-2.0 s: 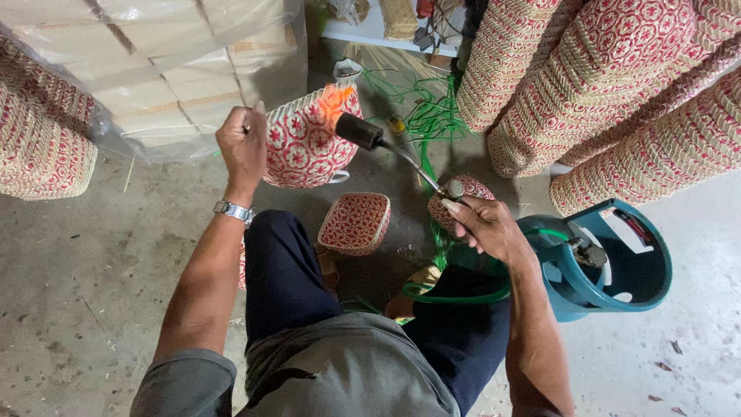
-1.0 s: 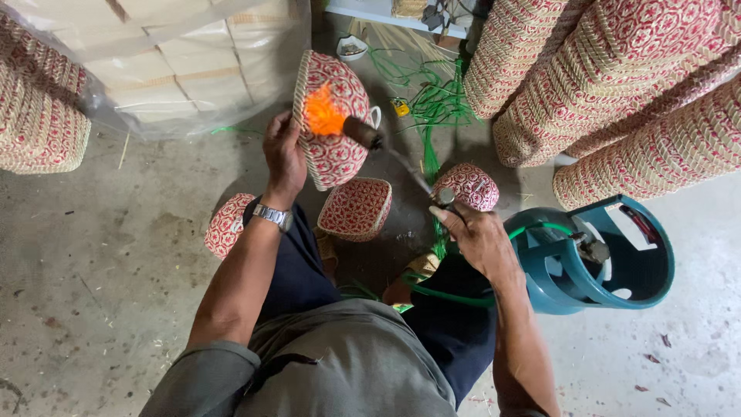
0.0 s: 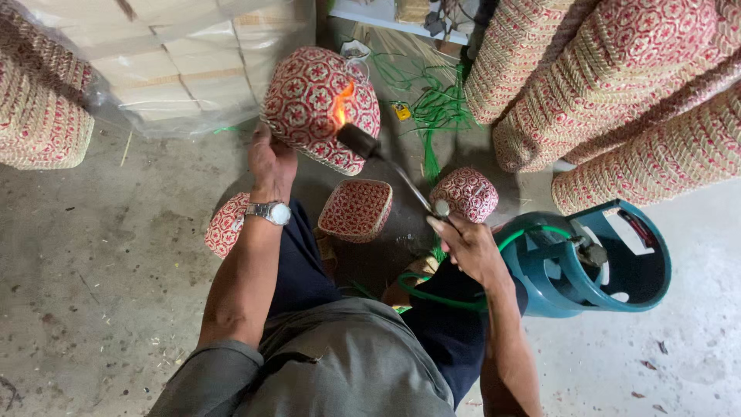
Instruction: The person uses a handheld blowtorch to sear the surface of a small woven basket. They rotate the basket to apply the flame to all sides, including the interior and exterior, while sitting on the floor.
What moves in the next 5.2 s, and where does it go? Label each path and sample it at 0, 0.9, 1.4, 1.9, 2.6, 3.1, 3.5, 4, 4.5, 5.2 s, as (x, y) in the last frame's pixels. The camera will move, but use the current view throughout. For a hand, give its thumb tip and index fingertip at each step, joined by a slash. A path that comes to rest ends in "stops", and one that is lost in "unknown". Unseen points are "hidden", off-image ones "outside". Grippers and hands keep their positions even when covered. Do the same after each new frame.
red and cream woven basket with loop handle: (321, 108) (308, 76) (309, 75) (301, 74) (324, 84) (301, 56) (328, 75) (352, 101) (389, 163) (396, 192)
handheld gas blowtorch: (404, 177) (439, 179) (429, 191) (462, 143) (427, 162) (434, 159) (459, 135) (452, 113) (487, 128) (487, 141)
left hand: (260, 125)/(268, 113) (216, 80)/(228, 67) (220, 56)/(231, 48) (203, 67)/(216, 53) (283, 95)/(294, 96) (324, 145)/(330, 133) (332, 172)/(341, 159) (364, 189)/(365, 181) (414, 243)/(420, 212) (346, 204)/(354, 199)
right hand: (435, 226)/(440, 238) (472, 236)/(468, 260) (467, 239)/(467, 258) (496, 201)/(490, 222) (454, 220)/(455, 237) (460, 212)/(462, 227) (473, 186)/(478, 204) (437, 168)/(444, 186) (441, 181)/(451, 187) (469, 189)/(473, 195)

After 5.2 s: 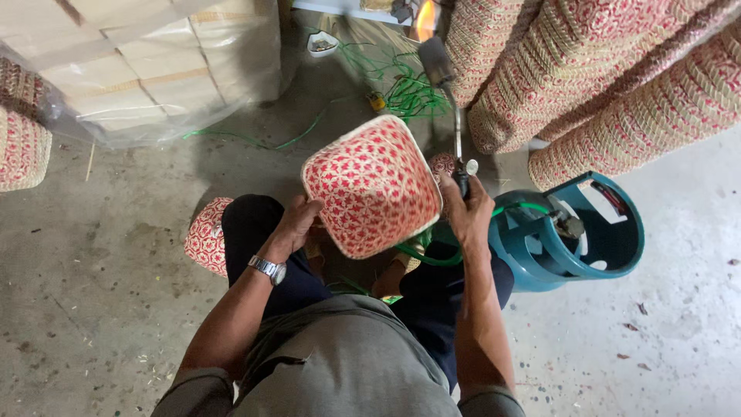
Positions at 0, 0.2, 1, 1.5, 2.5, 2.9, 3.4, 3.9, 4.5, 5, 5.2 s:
red and cream woven basket with loop handle: (373, 185) (357, 166) (338, 154) (328, 141) (309, 125) (335, 138) (362, 150) (369, 185) (343, 156) (328, 150) (322, 145)
handheld gas blowtorch: (457, 127) (396, 161) (386, 164) (403, 176) (392, 176) (364, 158) (451, 137) (460, 138) (365, 176) (365, 161) (385, 148)
left hand: (325, 201)/(333, 196) (315, 190)/(323, 180) (309, 187)/(307, 171) (303, 182)/(305, 170) (296, 187)/(305, 182) (326, 192)/(337, 189) (353, 210)/(361, 201) (335, 205)/(336, 188) (323, 197)/(327, 186) (315, 191)/(303, 172) (310, 192)/(301, 174)
right hand: (443, 177)/(449, 182) (416, 211)/(419, 208) (393, 207)/(401, 200) (409, 218)/(417, 220) (405, 218)/(410, 222) (383, 214)/(385, 207) (409, 192)/(416, 196) (440, 195)/(446, 200) (384, 225)/(392, 224) (385, 213)/(388, 201) (393, 202)/(399, 200)

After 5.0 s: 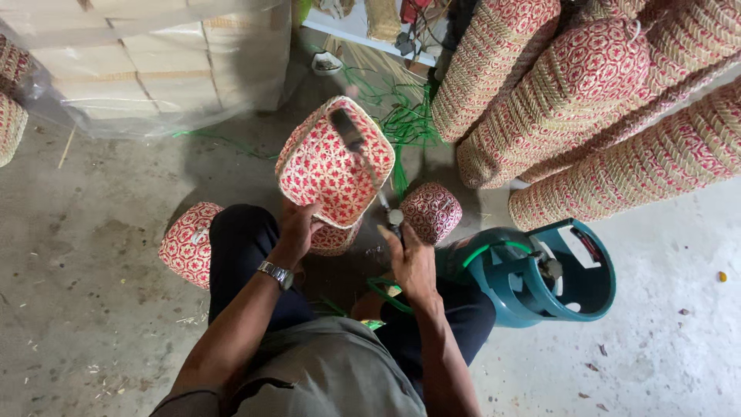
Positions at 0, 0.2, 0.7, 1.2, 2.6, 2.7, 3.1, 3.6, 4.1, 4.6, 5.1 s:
red and cream woven basket with loop handle: (335, 162) (330, 157) (319, 140) (323, 128) (340, 127) (340, 124) (352, 128) (357, 138) (316, 94) (334, 122) (367, 159)
handheld gas blowtorch: (374, 178) (396, 168) (389, 180) (392, 168) (410, 173) (393, 195) (383, 194) (407, 194) (417, 207) (431, 192) (394, 179)
left hand: (317, 202)/(307, 181) (312, 201)/(304, 183) (307, 191)/(307, 179) (313, 187)/(320, 177) (321, 175)/(322, 163) (322, 173)/(321, 160) (331, 181)/(331, 167) (326, 185)/(331, 176) (289, 146)/(295, 141) (293, 131)/(298, 132) (327, 153)/(322, 157)
right hand: (389, 232)/(392, 220) (399, 222)/(404, 220) (394, 229)/(399, 226) (392, 224)/(398, 222) (414, 225)/(424, 223) (400, 236)/(412, 233) (400, 234)/(409, 229) (417, 246)/(426, 253) (430, 259)/(426, 272) (443, 249)/(439, 263) (408, 227)/(407, 230)

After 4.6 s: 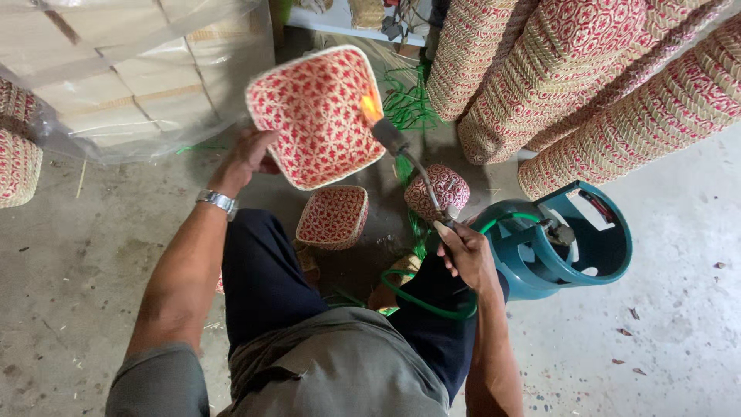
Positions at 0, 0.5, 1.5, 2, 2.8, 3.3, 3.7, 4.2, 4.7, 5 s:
red and cream woven basket with loop handle: (317, 117) (357, 150) (295, 132) (315, 126) (277, 126) (254, 98) (272, 103) (284, 106) (273, 113) (279, 123)
handheld gas blowtorch: (421, 174) (383, 165) (408, 190) (400, 189) (413, 160) (406, 178) (407, 179) (370, 172) (413, 144) (379, 139)
left hand: (277, 132)/(284, 133) (317, 149)/(313, 155) (294, 94)/(297, 82) (298, 118)/(296, 101) (206, 122)/(213, 112) (199, 129)/(210, 113) (218, 126)/(219, 110) (230, 115)/(236, 106) (215, 127)/(216, 111) (241, 119)/(245, 113)
right hand: (440, 229)/(439, 243) (403, 212)/(403, 215) (430, 239)/(430, 258) (424, 233)/(426, 250) (447, 208)/(445, 226) (437, 223)/(435, 239) (433, 220)/(434, 238) (414, 218)/(414, 229) (441, 186)/(441, 204) (419, 182)/(422, 196)

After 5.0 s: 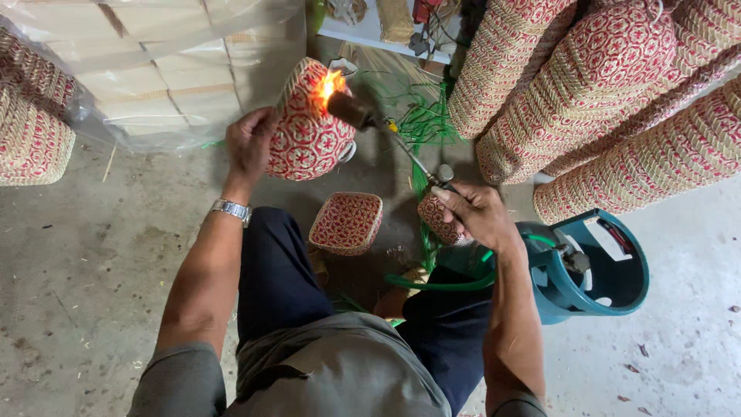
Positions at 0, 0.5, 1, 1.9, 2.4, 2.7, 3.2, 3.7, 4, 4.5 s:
red and cream woven basket with loop handle: (308, 123) (290, 121) (298, 115) (288, 121) (176, 193) (212, 219) (229, 236) (217, 237) (219, 237) (222, 233)
handheld gas blowtorch: (405, 147) (429, 155) (421, 187) (406, 183) (441, 180) (437, 178) (438, 175) (422, 178) stops
left hand: (272, 116)/(276, 110) (231, 112)/(240, 104) (250, 121)/(256, 112) (249, 136)/(254, 121) (155, 225)/(156, 207) (179, 244)/(184, 239) (196, 262)/(199, 267) (228, 247)/(193, 225) (229, 244)/(218, 217) (234, 232)/(225, 219)
right hand: (441, 193)/(442, 207) (463, 200)/(459, 215) (442, 225)/(436, 233) (431, 229)/(424, 233) (455, 222)/(448, 236) (448, 224)/(445, 243) (446, 228)/(446, 248) (431, 230)/(431, 243) (426, 231)/(427, 246) (425, 226)/(424, 244)

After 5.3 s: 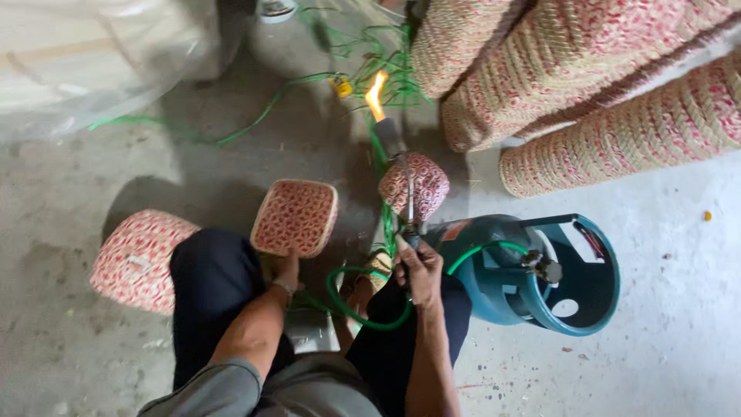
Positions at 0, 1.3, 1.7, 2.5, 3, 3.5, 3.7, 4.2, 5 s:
handheld gas blowtorch: (409, 188) (378, 258) (413, 244) (429, 241) (430, 231) (389, 239) (422, 250) (429, 254) (403, 259)
red and cream square woven basket: (294, 218) (253, 121) (265, 127) (285, 148) (308, 178) (324, 194) (311, 197) (293, 195) (328, 186)
left hand: (294, 239)/(287, 252) (262, 192)/(247, 182) (260, 203)/(241, 188) (226, 196)/(219, 197) (242, 202)/(236, 214) (265, 202)/(260, 190) (253, 193)/(250, 186) (238, 182)/(234, 170) (259, 202)/(253, 200)
right hand: (402, 244)/(399, 257) (402, 313)/(396, 303) (422, 302)/(421, 308) (436, 301)/(431, 307) (435, 288)/(431, 294) (410, 306)/(411, 308) (439, 307)/(431, 308) (457, 316)/(448, 320) (411, 303)/(420, 294)

